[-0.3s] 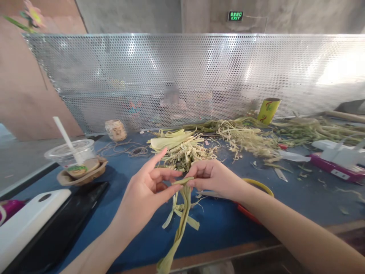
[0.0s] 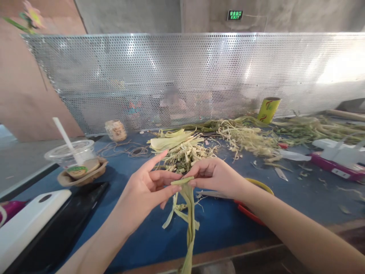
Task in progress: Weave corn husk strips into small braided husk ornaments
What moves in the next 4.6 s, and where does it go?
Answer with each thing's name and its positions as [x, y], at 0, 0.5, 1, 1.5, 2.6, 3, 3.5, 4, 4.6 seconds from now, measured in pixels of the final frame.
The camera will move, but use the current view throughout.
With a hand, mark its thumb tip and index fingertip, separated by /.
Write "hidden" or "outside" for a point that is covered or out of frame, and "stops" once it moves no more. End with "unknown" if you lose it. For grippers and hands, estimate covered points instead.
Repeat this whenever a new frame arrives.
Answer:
pale green corn husk strip: [188, 199] [189, 200] [188, 201] [188, 205] [189, 210] [187, 205] [189, 206] [188, 204] [195, 208]
left hand: [185, 183]/[165, 152] [183, 180]/[174, 159] [188, 186]/[175, 158] [186, 194]/[172, 158] [185, 196]/[179, 167] [185, 190]/[175, 159] [186, 191]/[176, 162] [184, 191]/[179, 168] [188, 196]/[183, 170]
right hand: [186, 186]/[186, 182] [186, 186]/[179, 181] [184, 186]/[179, 179] [188, 192]/[185, 187] [189, 196]/[185, 191] [184, 190]/[179, 185] [188, 193]/[181, 188] [185, 195]/[177, 185] [188, 197]/[183, 191]

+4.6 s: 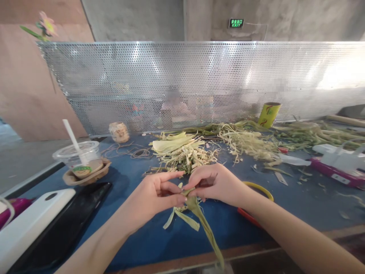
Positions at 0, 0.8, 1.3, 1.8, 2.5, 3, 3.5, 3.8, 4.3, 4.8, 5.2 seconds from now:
pale green corn husk strip: [195, 208] [196, 209] [206, 199] [209, 160] [243, 146] [268, 140] [255, 135] [233, 151] [189, 170] [181, 167] [180, 176]
red and yellow handled scissors: [253, 204] [253, 204] [253, 204] [272, 203] [304, 200] [318, 183] [298, 148] [262, 161] [238, 176] [241, 168] [241, 168]
left hand: [189, 196]/[184, 172] [188, 196]/[181, 160] [200, 184]/[184, 150] [212, 165]/[174, 142] [227, 140]/[226, 140] [252, 133]/[249, 133] [249, 121]/[246, 123] [240, 150]/[215, 138] [194, 171]/[177, 144] [179, 167]/[173, 140] [179, 178]/[180, 154]
right hand: [189, 197]/[185, 191] [188, 196]/[185, 194] [241, 202]/[231, 187] unknown

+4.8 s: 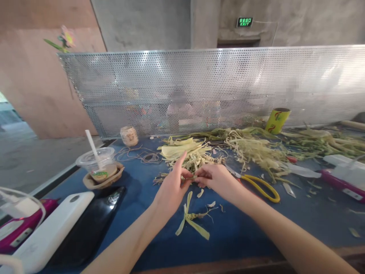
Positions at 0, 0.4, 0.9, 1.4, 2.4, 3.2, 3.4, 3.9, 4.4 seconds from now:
pale green corn husk strip: [193, 179] [191, 187] [190, 184] [192, 182] [194, 178] [193, 183] [194, 183] [191, 184] [191, 186]
small braided husk ornament: [190, 217] [190, 217] [190, 217] [191, 209] [198, 189] [196, 192] [198, 193] [196, 190] [198, 193]
left hand: [191, 179]/[185, 153] [191, 189]/[192, 165] [192, 205]/[186, 173] [182, 207]/[179, 167] [192, 187]/[175, 149] [192, 187]/[176, 148] [194, 188]/[174, 149] [193, 187]/[173, 149] [192, 188]/[180, 150]
right hand: [194, 179]/[194, 181] [195, 188]/[196, 190] [197, 184]/[198, 186] [198, 181]/[200, 184] [199, 178]/[198, 180] [199, 184]/[201, 188] [200, 184]/[202, 186] [199, 184]/[201, 189] [198, 186]/[200, 191]

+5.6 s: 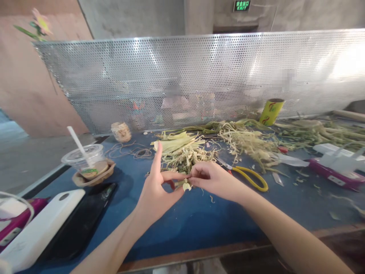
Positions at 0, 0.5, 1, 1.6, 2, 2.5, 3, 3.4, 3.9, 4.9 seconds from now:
pale green corn husk strip: [180, 183] [177, 179] [171, 177] [158, 166] [146, 156] [126, 150] stops
small braided husk ornament: [187, 186] [183, 188] [181, 186] [173, 169] [161, 156] [142, 148] stops
left hand: [187, 184]/[157, 144] [185, 183]/[161, 149] [183, 180]/[153, 148] [168, 167]/[143, 144] [152, 157]/[111, 130] [131, 147]/[102, 139] [132, 149]/[104, 139] stops
right hand: [190, 180]/[197, 184] [189, 180]/[194, 185] [183, 174]/[189, 182] [166, 173]/[168, 170] [158, 158]/[156, 154] [154, 176]/[154, 179] [154, 169]/[152, 171] [151, 174]/[151, 179] [156, 167]/[152, 168] [163, 168]/[164, 170]

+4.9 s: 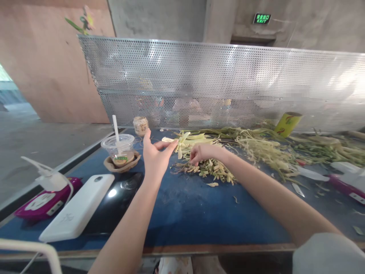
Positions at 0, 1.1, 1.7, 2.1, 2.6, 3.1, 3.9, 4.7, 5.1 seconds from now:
pale green corn husk strip: [169, 140] [163, 138] [191, 150] [200, 156] [209, 158] [201, 155] [191, 155] stops
small braided husk ornament: [181, 142] [177, 139] [205, 150] [205, 156] [213, 159] [206, 157] hidden [202, 162] [203, 159]
short piece of brown twine: [189, 163] [187, 154] [206, 148] [204, 151] [210, 152] [203, 154] hidden hidden hidden
left hand: [177, 140]/[149, 128] [173, 137]/[146, 127] [202, 155]/[180, 124] [202, 157]/[173, 125] [205, 156]/[191, 127] [204, 157]/[181, 128] [202, 159]/[180, 147] [198, 154]/[186, 146] [203, 155]/[181, 145]
right hand: [192, 163]/[193, 165] [188, 150]/[189, 154] [215, 142]/[208, 130] [210, 151]/[205, 142] [213, 154]/[207, 143] [212, 155]/[203, 148] [202, 164]/[202, 164] [201, 165]/[204, 160] [202, 164]/[205, 165]

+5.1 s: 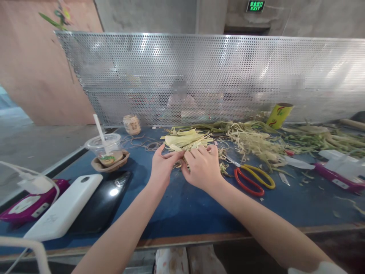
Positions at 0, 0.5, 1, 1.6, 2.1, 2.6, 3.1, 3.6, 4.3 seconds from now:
small braided husk ornament: [186, 155] [186, 151] [194, 157] [200, 155] [198, 155] stops
left hand: [185, 151]/[166, 142] [185, 151]/[167, 142] [191, 153]/[168, 138] [193, 153]/[175, 139] [187, 149]/[173, 141] [189, 152]/[173, 140] [189, 151]/[173, 141] [191, 152]/[176, 141] [191, 152]/[176, 142]
right hand: [184, 160]/[187, 160] [186, 158]/[188, 162] [195, 153]/[196, 159] [198, 151]/[200, 156] [197, 151]/[195, 152] [195, 152]/[192, 152] stops

